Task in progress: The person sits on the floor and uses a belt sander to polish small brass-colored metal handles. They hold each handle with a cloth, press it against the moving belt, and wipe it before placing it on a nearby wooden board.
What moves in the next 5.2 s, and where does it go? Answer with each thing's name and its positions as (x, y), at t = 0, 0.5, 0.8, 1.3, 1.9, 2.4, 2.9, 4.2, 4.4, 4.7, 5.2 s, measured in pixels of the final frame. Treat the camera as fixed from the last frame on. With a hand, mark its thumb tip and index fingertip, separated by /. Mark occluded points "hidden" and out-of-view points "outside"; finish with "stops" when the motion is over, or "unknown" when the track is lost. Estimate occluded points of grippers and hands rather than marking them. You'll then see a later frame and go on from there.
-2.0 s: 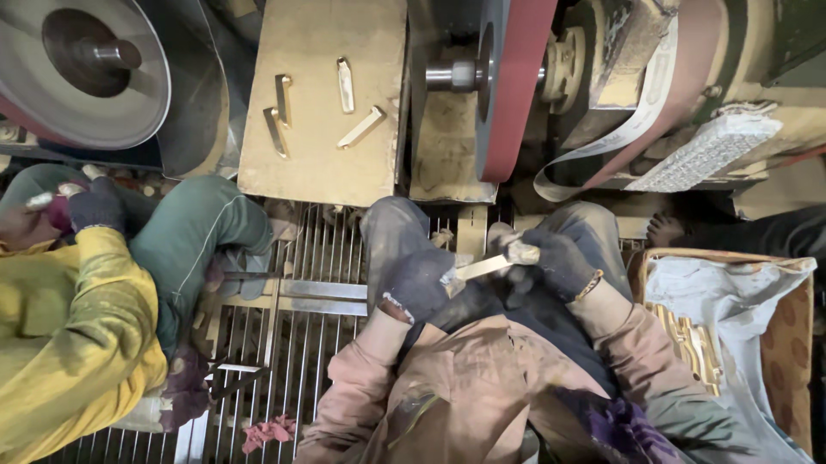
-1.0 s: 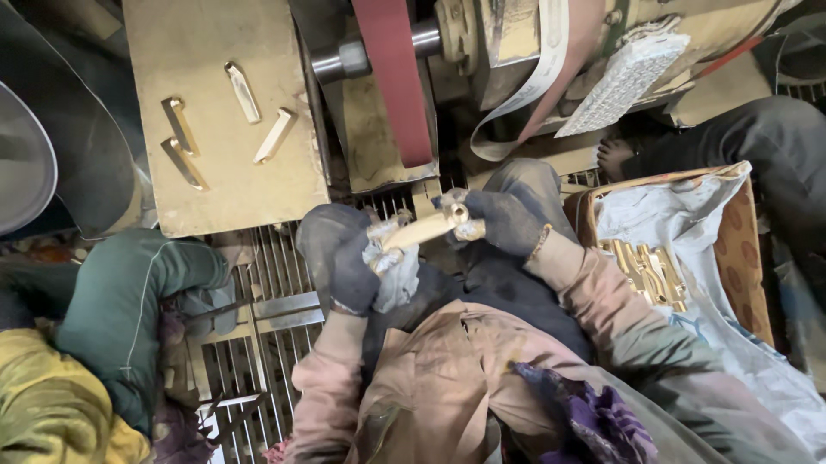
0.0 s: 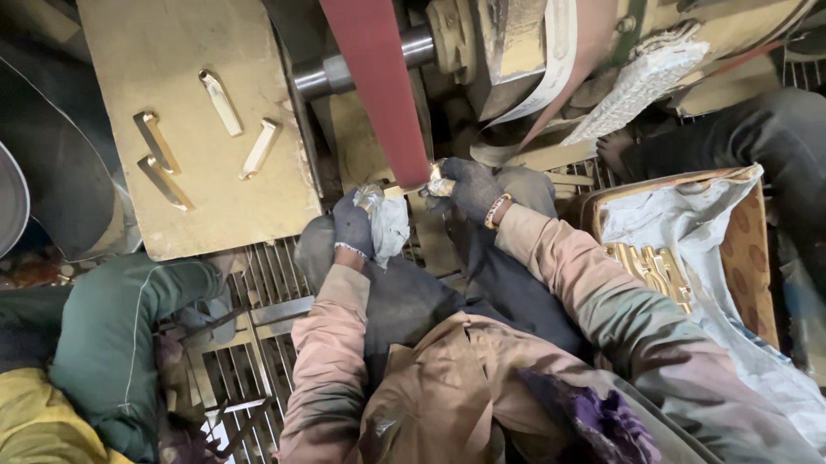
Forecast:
brass lever handle: (408, 189) (416, 190) (432, 251) (453, 270) (457, 262) (444, 278) (450, 232) (419, 191) (421, 188) (431, 186) (423, 190)
small pale blue-grey cloth: (388, 224) (389, 229) (405, 302) (354, 306) (341, 309) (403, 311) (407, 260) (403, 223) stops
left hand: (374, 191)/(378, 188) (382, 202)/(381, 189) (402, 274)/(396, 251) (357, 290)/(336, 266) (348, 301)/(342, 281) (416, 295)/(408, 271) (417, 243)/(420, 228) (389, 198)/(397, 192) (391, 194)/(400, 190) (400, 189)/(408, 183) (393, 189)/(400, 185)
right hand: (435, 185)/(430, 181) (442, 188)/(434, 185) (463, 249)/(451, 221) (477, 277)/(467, 247) (490, 265)/(482, 238) (483, 289)/(474, 260) (484, 250)/(480, 227) (442, 192)/(449, 188) (445, 186)/(446, 186) (451, 186)/(454, 175) (448, 186)/(452, 184)

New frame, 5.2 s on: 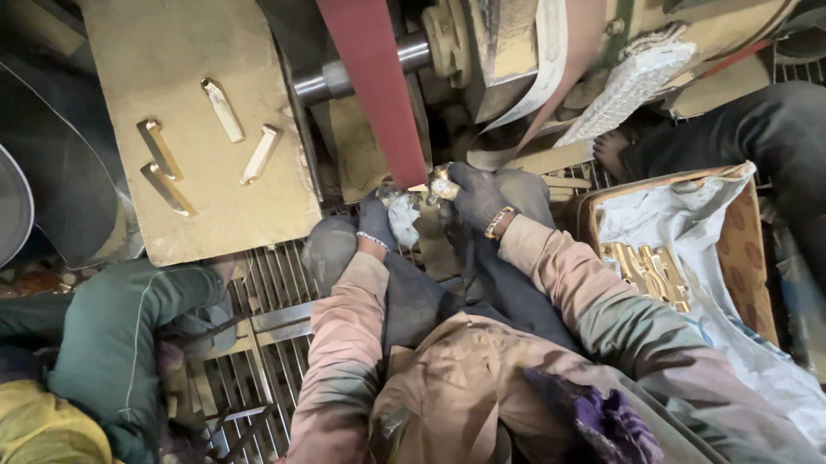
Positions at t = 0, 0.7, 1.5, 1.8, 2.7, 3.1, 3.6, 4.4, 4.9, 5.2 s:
brass lever handle: (418, 188) (417, 190) (418, 190) (425, 181) (427, 180) (451, 211) (459, 273) (430, 222) (411, 189) (411, 189)
small pale blue-grey cloth: (403, 219) (402, 220) (402, 221) (407, 214) (407, 212) (418, 244) (419, 311) (395, 261) (392, 228) (392, 229)
left hand: (389, 189)/(395, 184) (385, 190)/(395, 180) (391, 192)/(396, 184) (396, 187)/(403, 179) (399, 186)/(402, 177) (421, 216)/(425, 210) (426, 287)/(428, 263) (400, 243)/(400, 218) (382, 198)/(388, 194) (385, 200)/(390, 194)
right hand: (441, 183)/(446, 181) (447, 183)/(450, 186) (449, 183)/(447, 185) (444, 174)/(442, 178) (445, 173)/(441, 178) (492, 216)/(483, 210) (499, 288)/(486, 250) (472, 216)/(461, 208) (439, 174)/(434, 178) (444, 179)/(438, 183)

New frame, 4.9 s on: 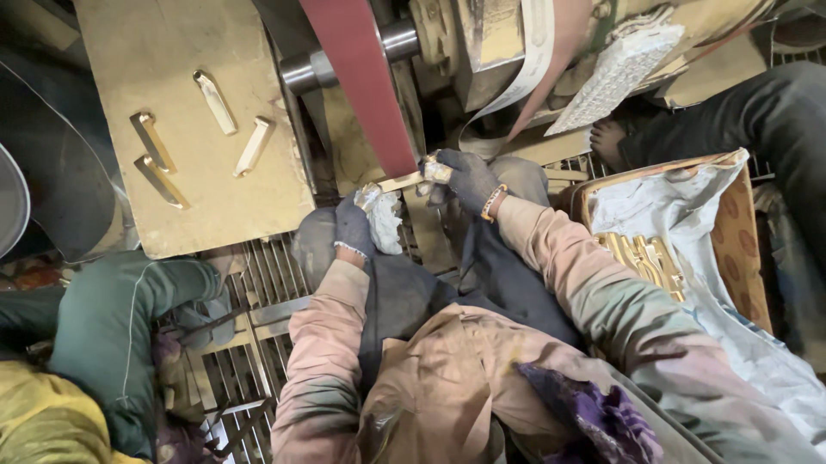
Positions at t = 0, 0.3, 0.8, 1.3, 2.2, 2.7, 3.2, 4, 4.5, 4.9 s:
brass lever handle: (401, 182) (401, 182) (410, 207) (410, 211) (397, 185) (414, 211) (418, 203) (418, 217) (414, 238) (406, 240)
small pale blue-grey cloth: (383, 222) (383, 223) (383, 249) (382, 247) (379, 221) (395, 231) (398, 215) (400, 236) (407, 258) (395, 263)
left hand: (373, 192)/(379, 187) (375, 193)/(381, 188) (390, 233)/(386, 206) (390, 230)/(386, 203) (371, 196)/(375, 185) (401, 216)/(401, 197) (403, 196)/(404, 187) (410, 224)/(404, 202) (422, 250)/(415, 221) (400, 242)/(399, 223)
right hand: (427, 165)/(423, 170) (433, 171)/(428, 175) (436, 212)/(432, 193) (436, 220)/(427, 186) (426, 185)/(423, 172) (429, 242)/(437, 220) (418, 233)/(425, 213) (424, 239)/(422, 218) (425, 244)/(422, 227) (427, 252)/(429, 236)

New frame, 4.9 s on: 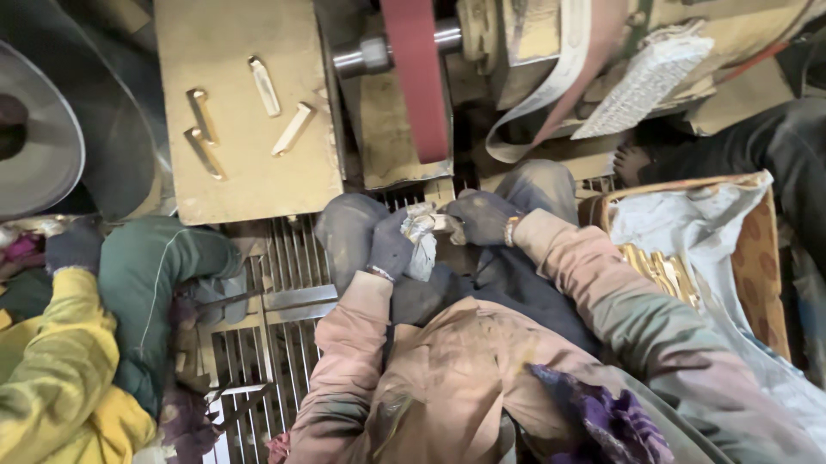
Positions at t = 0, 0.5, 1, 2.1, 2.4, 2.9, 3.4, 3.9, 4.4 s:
brass lever handle: (434, 222) (383, 213) (295, 193) (262, 130) (270, 126) (277, 136) stops
small pale blue-grey cloth: (419, 245) (370, 253) (309, 235) (277, 175) (285, 181) (309, 240) (342, 240) (315, 243) (270, 230)
left hand: (426, 225)/(427, 208) (332, 231)/(358, 218) (275, 214)/(282, 205) (251, 151)/(234, 135) (266, 161)/(250, 148) (300, 231)/(289, 213) (352, 233)/(321, 208) (319, 234)/(310, 224) (260, 218)/(252, 206)
right hand: (451, 239)/(455, 223) (450, 240)/(440, 210) (452, 247)/(447, 227) (446, 229)/(449, 215) (445, 228)/(446, 213) (447, 227)/(444, 211) (450, 227)/(450, 211) stops

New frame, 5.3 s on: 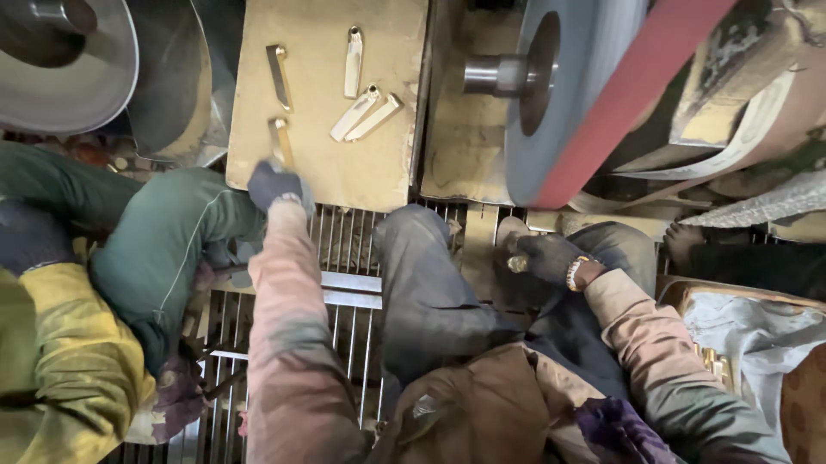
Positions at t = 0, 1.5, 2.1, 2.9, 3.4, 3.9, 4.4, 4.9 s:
brass lever handle: (281, 144) (427, 287) (525, 297) (523, 289) (531, 286) (539, 288) (547, 278) (544, 225)
small pale blue-grey cloth: (303, 197) (384, 322) (466, 305) (469, 301) (466, 300) (463, 307) (465, 296) (472, 246)
left hand: (284, 173)/(278, 170) (379, 285)/(399, 279) (475, 278)/(481, 266) (471, 273)/(476, 261) (469, 273)/(474, 261) (472, 281)/(477, 267) (476, 273)/(479, 256) (480, 219)/(481, 213)
right hand: (511, 261)/(517, 248) (526, 275)/(520, 247) (551, 283)/(534, 269) (550, 289)/(545, 283) (553, 286)/(544, 275) (555, 282)/(541, 261) (566, 257)/(543, 245) (555, 221)/(545, 215)

